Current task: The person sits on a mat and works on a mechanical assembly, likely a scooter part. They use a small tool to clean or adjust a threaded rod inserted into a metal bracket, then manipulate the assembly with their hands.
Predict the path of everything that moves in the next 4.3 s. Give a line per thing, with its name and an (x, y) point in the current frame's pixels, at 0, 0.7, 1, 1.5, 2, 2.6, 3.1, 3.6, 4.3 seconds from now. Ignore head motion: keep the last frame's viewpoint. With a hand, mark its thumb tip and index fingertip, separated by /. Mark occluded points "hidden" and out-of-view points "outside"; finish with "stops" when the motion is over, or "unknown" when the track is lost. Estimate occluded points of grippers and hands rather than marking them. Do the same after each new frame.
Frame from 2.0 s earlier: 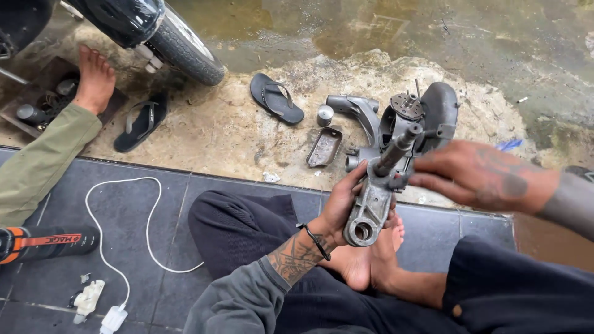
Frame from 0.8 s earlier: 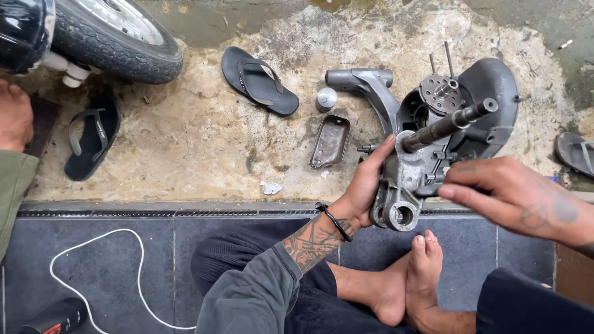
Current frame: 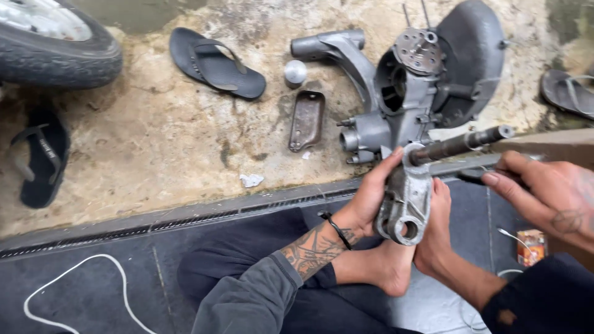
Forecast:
metal bracket with threaded axle: (415, 173) (385, 163) (381, 166) (388, 180) (390, 191) (385, 190) (354, 147) (370, 160) (394, 194)
small blue-handled brush: (518, 181) (486, 156) (474, 127) (466, 120) (442, 117) (432, 123) (431, 172) (472, 116) (467, 101)
left hand: (403, 150)/(426, 174) (371, 140)/(403, 146) (363, 139)/(391, 151) (373, 152)/(397, 155) (381, 162)/(399, 162) (377, 159)/(392, 167) (328, 128)/(361, 128) (346, 136)/(380, 140) (387, 166)/(404, 171)
right hand: (488, 179)/(502, 185) (432, 171)/(442, 161) (430, 157)/(447, 154) (425, 142)/(428, 143) (408, 168)/(416, 164) (396, 169)/(408, 166) (404, 156)/(411, 172) (439, 128)/(427, 123) (419, 159)/(435, 157)

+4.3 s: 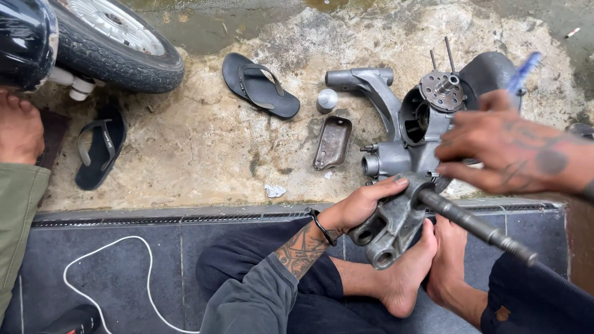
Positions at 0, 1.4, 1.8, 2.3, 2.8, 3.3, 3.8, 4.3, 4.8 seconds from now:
metal bracket with threaded axle: (410, 208) (404, 206) (402, 212) (398, 211) (396, 191) (394, 177) (386, 169) stops
small blue-handled brush: (483, 130) (461, 124) (456, 137) (448, 131) (470, 139) (438, 217) (444, 173) (448, 164) (446, 165)
left hand: (407, 181)/(421, 189) (402, 177)/(419, 180) (395, 186)/(409, 176) (383, 190)/(399, 179) (392, 170)/(407, 163) (381, 161)/(398, 149) (369, 151)/(388, 148) (367, 151)/(392, 155) (367, 151)/(388, 163)
right hand: (436, 177)/(452, 178) (418, 181)/(419, 156) (406, 196)/(414, 184) (403, 190)/(401, 178) (418, 152)/(437, 158) (422, 162)/(429, 182) (418, 175)/(422, 171) (416, 171)/(408, 154) (406, 172)/(390, 154)

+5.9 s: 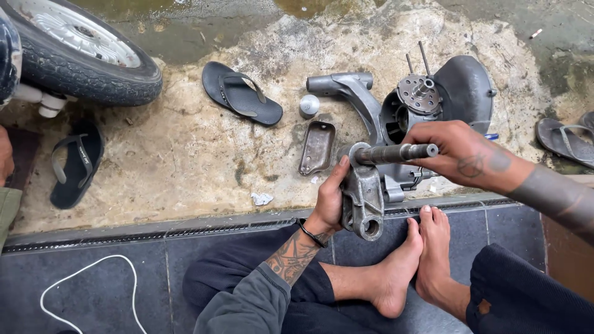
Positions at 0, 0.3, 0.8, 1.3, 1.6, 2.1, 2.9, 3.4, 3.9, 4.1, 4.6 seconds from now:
metal bracket with threaded axle: (363, 175) (361, 173) (360, 175) (377, 187) (393, 201) (405, 204) (399, 204) (398, 215) (401, 216) (395, 204) (385, 208)
small blue-handled brush: (432, 144) (442, 143) (415, 164) (464, 164) (539, 146) (527, 174) (526, 158) (478, 177) (475, 163) (514, 160) (478, 171)
left hand: (349, 167)/(372, 161) (343, 156)/(372, 157) (339, 156)/(365, 161) (361, 163)/(391, 172) (381, 174)/(413, 205) (396, 178)/(425, 204) (394, 176)/(435, 197) (394, 188)/(410, 184) (400, 189)/(404, 174) (388, 178)/(402, 169) (379, 180)/(399, 175)
right hand: (399, 161)/(407, 158) (405, 158)/(405, 152) (376, 168)/(383, 170) (425, 181)/(419, 178) (484, 160)/(482, 153) (461, 202)/(470, 190) (462, 181)/(464, 172) (441, 189)/(441, 189) (434, 204)/(435, 199) (453, 175)/(463, 175) (430, 184)/(432, 178)

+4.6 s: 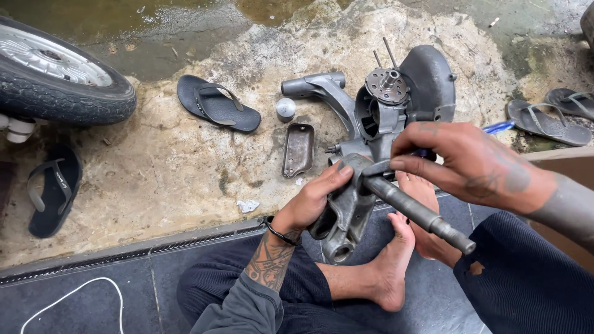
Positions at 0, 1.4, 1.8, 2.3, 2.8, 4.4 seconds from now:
metal bracket with threaded axle: (360, 198) (364, 196) (360, 195) (354, 191) (369, 206) (360, 220)
small blue-handled brush: (436, 148) (426, 127) (435, 124) (423, 125) (414, 138) (432, 216)
left hand: (350, 170)/(370, 164) (356, 172)/(373, 163) (351, 170)/(367, 166) (343, 166)/(358, 157) (362, 176)/(378, 172) (355, 209)/(354, 217)
right hand: (394, 167)/(396, 161) (387, 152)/(394, 152) (393, 151)/(399, 157) (381, 154)/(383, 153) (382, 193)/(387, 189) (411, 212)/(393, 209)

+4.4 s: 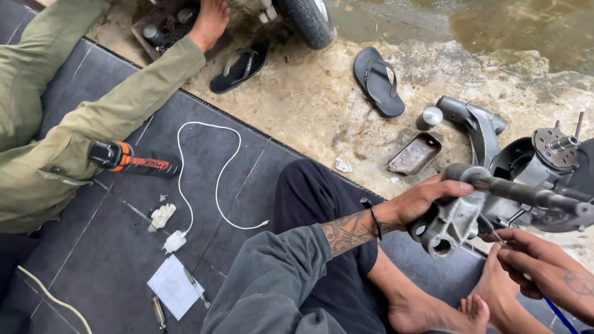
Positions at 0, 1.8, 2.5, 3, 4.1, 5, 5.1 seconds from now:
metal bracket with threaded axle: (466, 200) (451, 222) (519, 137) (528, 143) (529, 142) stops
small blue-handled brush: (520, 269) outside (590, 172) (561, 172) (559, 172) (555, 171) (559, 169)
left hand: (470, 188)/(462, 197) (443, 187)/(464, 198) (507, 118)/(490, 115) (513, 124)/(506, 118) (523, 120)/(508, 117) (527, 114)/(519, 112) (531, 117)/(522, 113)
right hand: (500, 251)/(481, 241) outside (572, 185)/outside (552, 179)/(566, 145) (557, 183)/(565, 149) (555, 184)/(560, 152) (555, 181)/(566, 147)

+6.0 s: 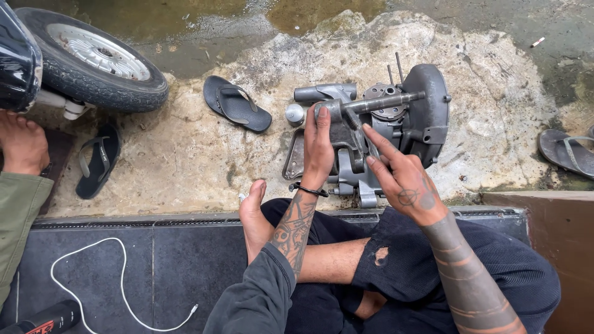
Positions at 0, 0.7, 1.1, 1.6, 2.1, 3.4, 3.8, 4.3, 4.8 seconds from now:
metal bracket with threaded axle: (340, 122) (344, 124) (341, 126) (353, 134) (359, 140) (360, 146) (358, 153) (367, 170) (372, 184)
small blue-handled brush: (369, 151) (370, 150) (383, 152) (397, 141) (413, 137) (418, 135) (425, 136) (422, 145) (428, 157)
left hand: (322, 108)/(328, 100) (324, 107)/(326, 100) (320, 102)/(319, 104) (334, 107)/(357, 112) (346, 110)/(371, 116) (345, 119)/(375, 138) (347, 120)/(372, 129) (363, 139)/(378, 140) (374, 156)/(382, 171)
right hand: (375, 160)/(366, 128) (375, 159)/(364, 128) (379, 154)/(362, 130) (396, 145)/(385, 135) (406, 136)/(406, 133) (404, 135)/(409, 129) (413, 131)/(412, 134) (411, 139)/(414, 143) (416, 137)/(431, 162)

